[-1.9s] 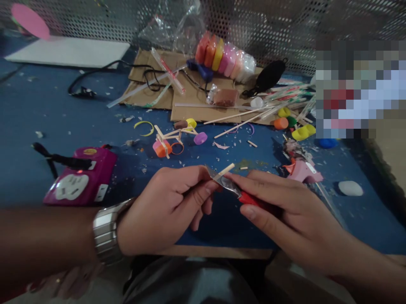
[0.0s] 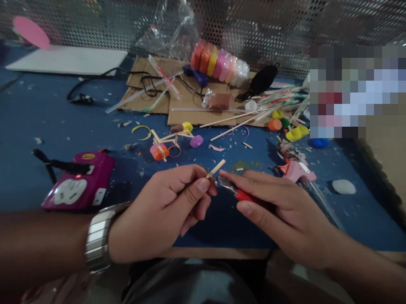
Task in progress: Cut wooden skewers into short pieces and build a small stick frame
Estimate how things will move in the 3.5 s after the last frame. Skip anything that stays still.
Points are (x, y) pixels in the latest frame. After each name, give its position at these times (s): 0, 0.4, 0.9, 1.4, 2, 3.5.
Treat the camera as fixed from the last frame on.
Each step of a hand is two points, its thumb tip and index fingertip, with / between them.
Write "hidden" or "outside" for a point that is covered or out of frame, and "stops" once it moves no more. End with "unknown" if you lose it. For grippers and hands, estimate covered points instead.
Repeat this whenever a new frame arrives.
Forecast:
red and black utility knife: (251, 198) (249, 196) (250, 196) (252, 195) (271, 177) (254, 201)
wooden skewer: (206, 179) (205, 179) (207, 187) (207, 189) (211, 197) (218, 197)
left hand: (222, 178)/(211, 199) (219, 176)/(211, 197) (222, 186)/(216, 202) (218, 190)/(211, 213) (222, 195)/(223, 205) (237, 206)/(219, 218)
right hand: (237, 205)/(216, 174) (234, 202)/(215, 176) (237, 203)/(213, 184) (238, 200)/(215, 187) (241, 185)/(241, 172) (219, 232)/(222, 155)

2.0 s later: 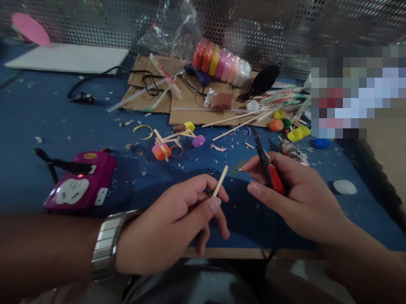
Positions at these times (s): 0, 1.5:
red and black utility knife: (274, 177) (258, 201)
left hand: (226, 195)/(225, 205) (240, 206)/(222, 218)
right hand: (244, 185)/(243, 172) (222, 232)/(225, 155)

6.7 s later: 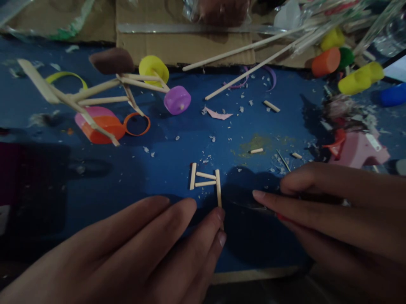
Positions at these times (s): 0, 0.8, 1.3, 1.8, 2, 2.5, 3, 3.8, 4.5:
red and black utility knife: hidden hidden (290, 196) (286, 185) (285, 179) (305, 169) hidden (259, 174) (251, 171)
wooden skewer: hidden (219, 210) (218, 209) (218, 210) (218, 210) (211, 215) hidden (163, 161) (167, 157)
stick tricycle model with bottle-cap wheels: (115, 97) (115, 97) (115, 97) (115, 97) (115, 97) (115, 97) (115, 97) (171, 110) (184, 118)

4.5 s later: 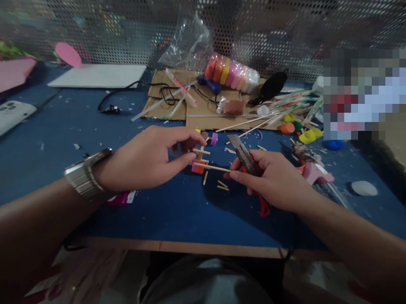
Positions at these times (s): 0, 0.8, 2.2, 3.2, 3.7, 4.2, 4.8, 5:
red and black utility knife: (253, 173) (248, 170) (249, 168) (261, 160) (261, 181) (245, 186) (250, 170) (249, 169)
wooden skewer: (213, 167) (213, 171) (214, 170) (214, 170) (212, 179) (213, 177) (216, 170) (215, 171)
stick tricycle model with bottle-cap wheels: (202, 152) (203, 159) stops
left hand: (197, 155)/(204, 146) (194, 168)/(204, 155) (198, 169)/(203, 157) (198, 170)/(203, 156) (199, 168)/(203, 159) stops
right hand: (226, 175)/(232, 174) (227, 176)/(235, 176) (228, 175)/(234, 172) (251, 149)/(242, 155) (244, 189)/(230, 175) (230, 184)/(229, 191) (234, 171)/(240, 177) (235, 169)/(241, 176)

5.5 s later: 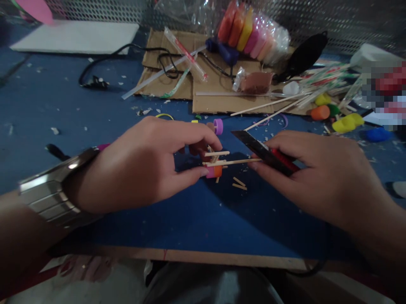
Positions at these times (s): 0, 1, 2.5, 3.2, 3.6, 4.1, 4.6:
red and black utility knife: (279, 160) (277, 162) (272, 199) (265, 197) (266, 198) (266, 198) (272, 219)
left hand: (216, 169)/(220, 152) (217, 169)/(220, 148) (216, 165)/(218, 156) (215, 165)/(217, 156) (216, 163)/(217, 157) (217, 165)/(218, 162) (216, 166)/(217, 164)
right hand: (257, 160)/(283, 173) (257, 162)/(281, 174) (250, 198)/(266, 207) (243, 194)/(266, 212) (243, 196)/(267, 214) (241, 196)/(264, 213) (242, 205)/(241, 214)

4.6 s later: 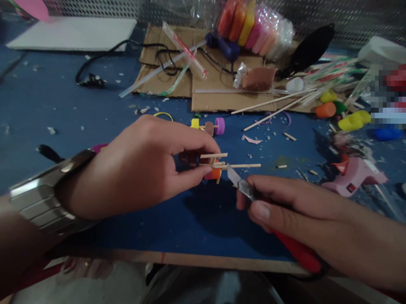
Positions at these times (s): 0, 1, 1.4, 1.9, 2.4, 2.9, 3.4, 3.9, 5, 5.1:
red and black utility knife: (274, 224) (243, 235) (244, 240) stops
wooden skewer: (235, 165) (235, 168) (235, 169) (235, 169) (232, 171) stops
left hand: (215, 167)/(216, 165) (217, 169)/(220, 168) (216, 169)/(218, 166) (213, 167)/(216, 168) (216, 166)/(216, 167) (216, 167)/(216, 166) (216, 168)/(216, 167) (215, 168)/(215, 169) (209, 171)/(216, 154) (209, 170)/(197, 160)
right hand: (242, 208)/(242, 217) (219, 216)/(224, 223) (220, 221)/(218, 228) (217, 230)/(221, 234) (216, 234)/(219, 233) (216, 239)/(215, 230) (214, 235)/(218, 232) (214, 233)/(218, 234) (213, 227)/(212, 224) (214, 226)/(212, 224)

